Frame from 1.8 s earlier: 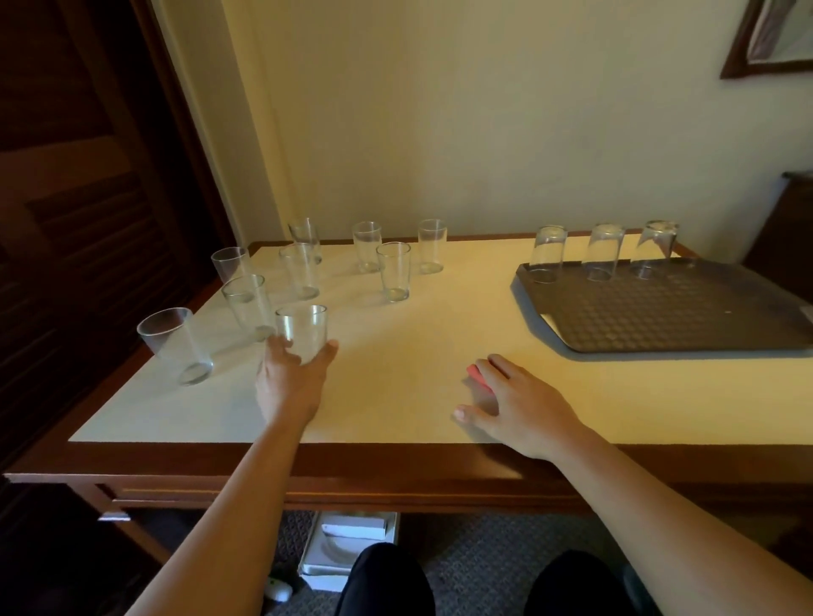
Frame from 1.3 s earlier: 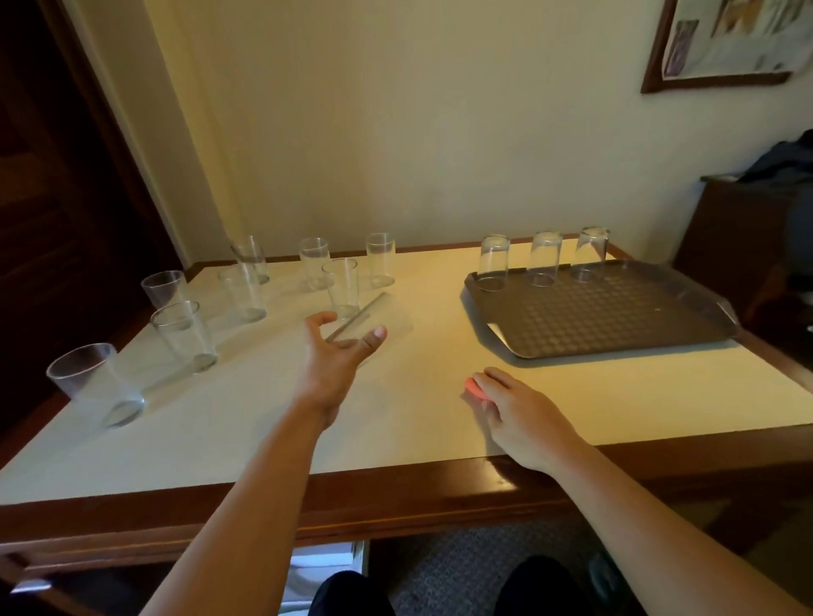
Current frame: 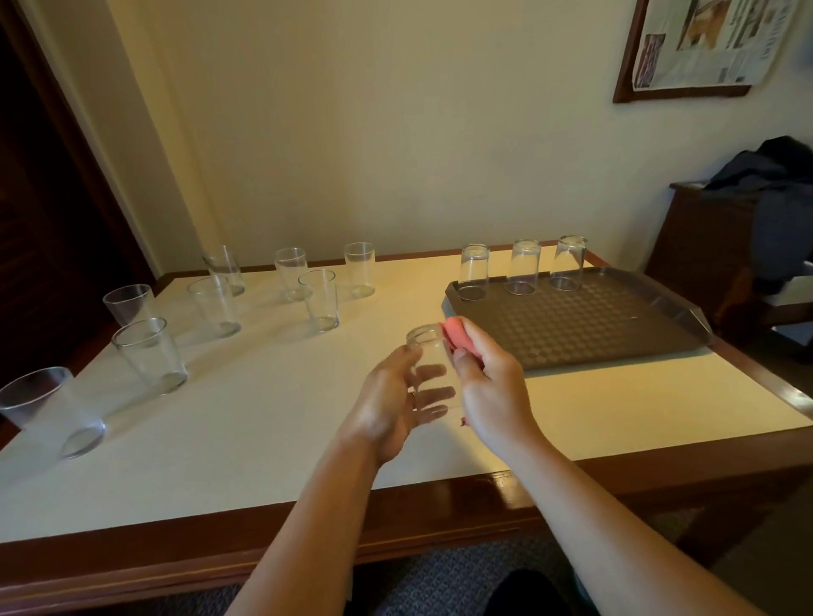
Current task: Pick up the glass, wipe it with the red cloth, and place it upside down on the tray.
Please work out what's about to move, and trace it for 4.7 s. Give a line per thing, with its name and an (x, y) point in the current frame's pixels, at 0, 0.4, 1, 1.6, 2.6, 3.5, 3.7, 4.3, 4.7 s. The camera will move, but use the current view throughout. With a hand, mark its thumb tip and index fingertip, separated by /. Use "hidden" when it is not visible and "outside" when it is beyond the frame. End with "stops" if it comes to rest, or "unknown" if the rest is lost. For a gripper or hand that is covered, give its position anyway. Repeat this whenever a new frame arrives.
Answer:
clear drinking glass: (433, 368) (451, 366) (438, 342) (444, 335) (459, 336) (471, 333) (458, 329) (462, 346) (450, 333)
red cloth: (459, 338) (481, 334) (472, 341) (476, 348) (494, 329) (503, 325) (493, 331) (499, 317) (488, 316)
left hand: (415, 343)/(436, 348) (444, 341)/(447, 324) (434, 314)/(450, 313) (453, 310)/(451, 307) (453, 315)/(450, 296) (461, 300)/(481, 293) (475, 307)/(466, 298) (459, 323)/(461, 305) (447, 307)/(449, 290)
right hand: (459, 346)/(454, 311) (479, 338)/(480, 304) (471, 346)/(469, 311) (478, 353)/(483, 316) (495, 332)/(501, 295) (502, 330)/(507, 293) (494, 337)/(503, 297) (500, 318)/(506, 284) (486, 318)/(491, 280)

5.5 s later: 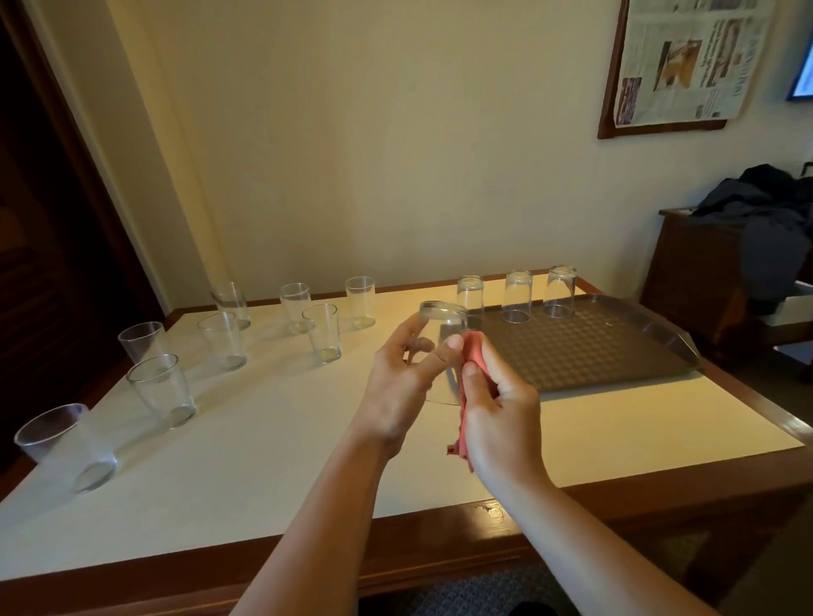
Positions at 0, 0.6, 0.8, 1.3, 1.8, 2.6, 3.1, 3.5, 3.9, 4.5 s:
clear drinking glass: (441, 352) (463, 362) (448, 354) (462, 358) (441, 349) (446, 355) (450, 351) (441, 347) (438, 342) (459, 360)
red cloth: (473, 357) (500, 337) (481, 355) (499, 334) (473, 361) (477, 351) (484, 343) (474, 348) (470, 355) (493, 341)
left hand: (464, 336)/(448, 312) (459, 337)/(477, 323) (458, 331)/(466, 323) (456, 334)/(471, 321) (455, 328)/(454, 326) (449, 327)/(459, 317) (454, 335)/(454, 314) (456, 325)/(455, 313) (449, 325)/(450, 311) (455, 336)/(471, 330)
right hand: (471, 361)/(476, 325) (500, 343)/(506, 309) (484, 362)/(487, 327) (501, 337)/(507, 305) (477, 366)/(481, 333) (478, 357)/(482, 323) (483, 348)/(488, 313) (475, 352)/(482, 316) (472, 360)/(476, 325) (498, 344)/(499, 314)

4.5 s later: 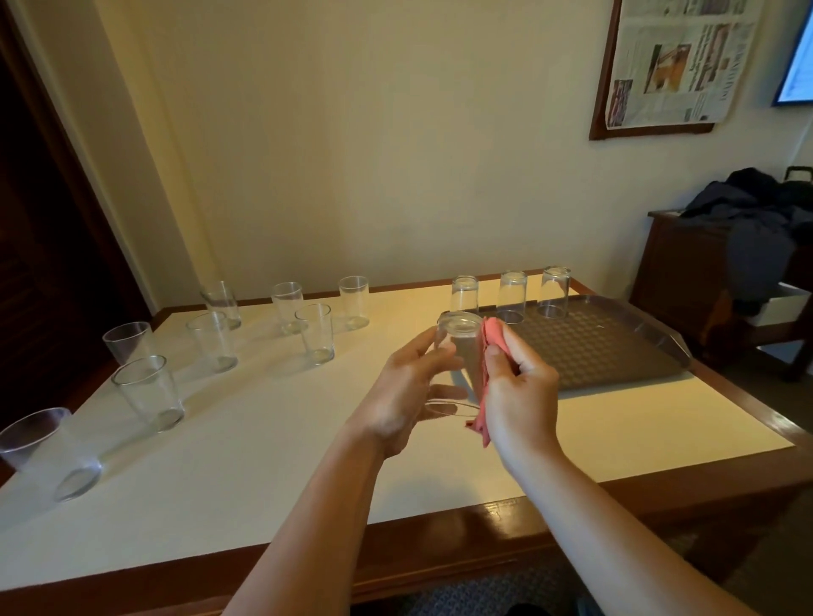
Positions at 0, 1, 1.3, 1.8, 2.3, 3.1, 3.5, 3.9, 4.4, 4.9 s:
clear drinking glass: (457, 362) (453, 354) (447, 346) (445, 376) (437, 378) (435, 387) (449, 393) (447, 398) (450, 403) (446, 396)
red cloth: (492, 342) (485, 351) (479, 361) (461, 337) (465, 351) (443, 359) (463, 357) (443, 364) (461, 372) (471, 376)
left hand: (454, 337)/(470, 331) (461, 332)/(460, 315) (459, 336)/(437, 306) (471, 402)/(445, 336) (455, 405)/(425, 338) (461, 404)/(442, 355) (473, 418)/(452, 359) (472, 418)/(451, 366) (465, 428)/(442, 367) (467, 421)/(442, 358)
right hand: (497, 345)/(498, 314) (488, 353)/(489, 318) (481, 364)/(485, 329) (470, 337)/(455, 311) (478, 362)/(458, 345) (456, 356)/(430, 343) (474, 355)/(451, 353) (460, 362)/(436, 363) (474, 370)/(452, 371) (484, 373)/(460, 367)

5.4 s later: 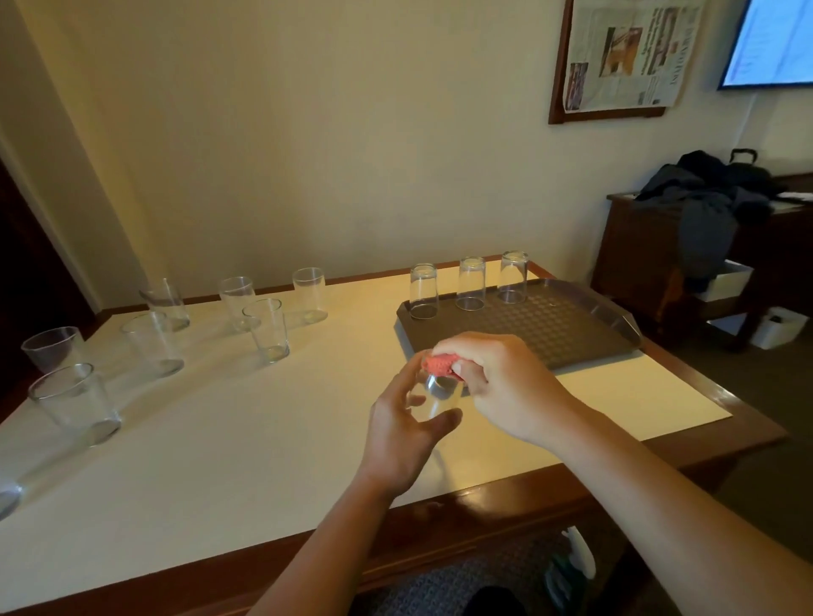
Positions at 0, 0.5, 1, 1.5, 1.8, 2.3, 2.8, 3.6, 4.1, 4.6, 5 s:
clear drinking glass: (436, 392) (488, 327) (526, 323) (536, 318) (545, 302) (546, 277) (540, 273) stops
red cloth: (441, 365) (599, 378) (596, 377) (595, 374) stops
left hand: (457, 413)/(438, 356) (521, 326)/(490, 293) (558, 322)/(527, 287) (561, 328)/(549, 288) (564, 315)/(561, 272) (550, 280)/(558, 249) (541, 279)/(554, 245) (526, 283)/(518, 267) (523, 281)/(518, 246) (490, 290)/(480, 265) (495, 292)/(486, 252)
right hand: (459, 360)/(432, 355) (600, 387)/(598, 367) (578, 400)/(586, 371) (577, 399)/(587, 360) (579, 397)/(588, 361) (580, 396)/(590, 353) (579, 398)/(591, 353) (580, 399)/(590, 354) (579, 398)/(589, 354) (585, 397)/(587, 356) (590, 395)/(587, 357)

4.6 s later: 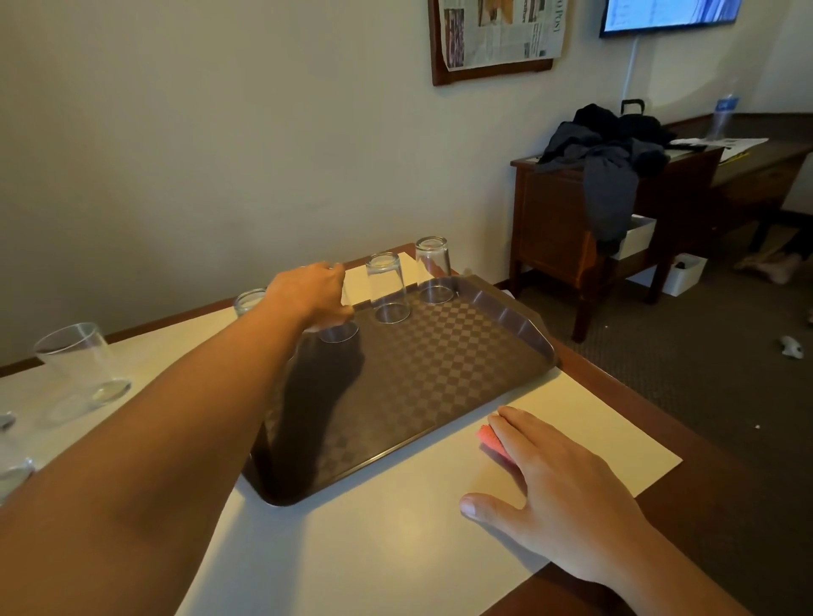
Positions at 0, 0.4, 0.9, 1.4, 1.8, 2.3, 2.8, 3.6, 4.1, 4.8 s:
red cloth: (492, 439) (490, 441) (369, 543) outside outside outside outside outside outside outside
left hand: (354, 313)/(340, 278) (359, 316)/(341, 259) (267, 442)/(259, 373) outside outside outside outside outside outside outside
right hand: (471, 505)/(479, 405) (474, 510)/(479, 407) outside/(363, 501) outside outside outside outside outside/(21, 586) outside outside

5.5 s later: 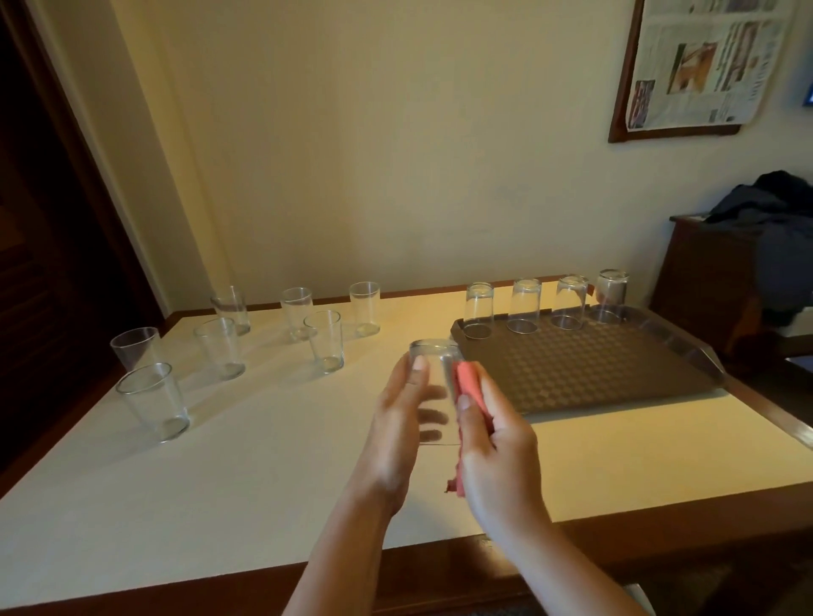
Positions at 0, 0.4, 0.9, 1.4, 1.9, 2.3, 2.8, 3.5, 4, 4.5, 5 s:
clear drinking glass: (434, 391) (445, 394) (455, 393) (452, 392) (474, 407) (467, 395) (455, 379) (464, 386) (460, 393) (466, 397) (449, 390)
red cloth: (469, 385) (481, 380) (492, 377) (480, 417) (513, 380) (508, 368) (490, 389) (500, 376) (498, 384) (508, 376) (482, 408)
left hand: (431, 361)/(444, 354) (438, 364)/(456, 362) (457, 367)/(455, 358) (461, 359)/(462, 359) (462, 371)/(476, 365) (459, 364)/(483, 360) (469, 363)/(464, 341) (485, 371)/(482, 347) (450, 368)/(474, 357) (470, 382)/(470, 359) (451, 370)/(449, 345)
right hand: (462, 396)/(467, 355) (477, 392)/(480, 353) (485, 387)/(488, 349) (472, 421)/(481, 385) (510, 387)/(516, 354) (501, 376)/(506, 336) (486, 402)/(491, 358) (498, 390)/(501, 348) (495, 397)/(498, 356) (500, 387)/(507, 348) (477, 417)/(480, 375)

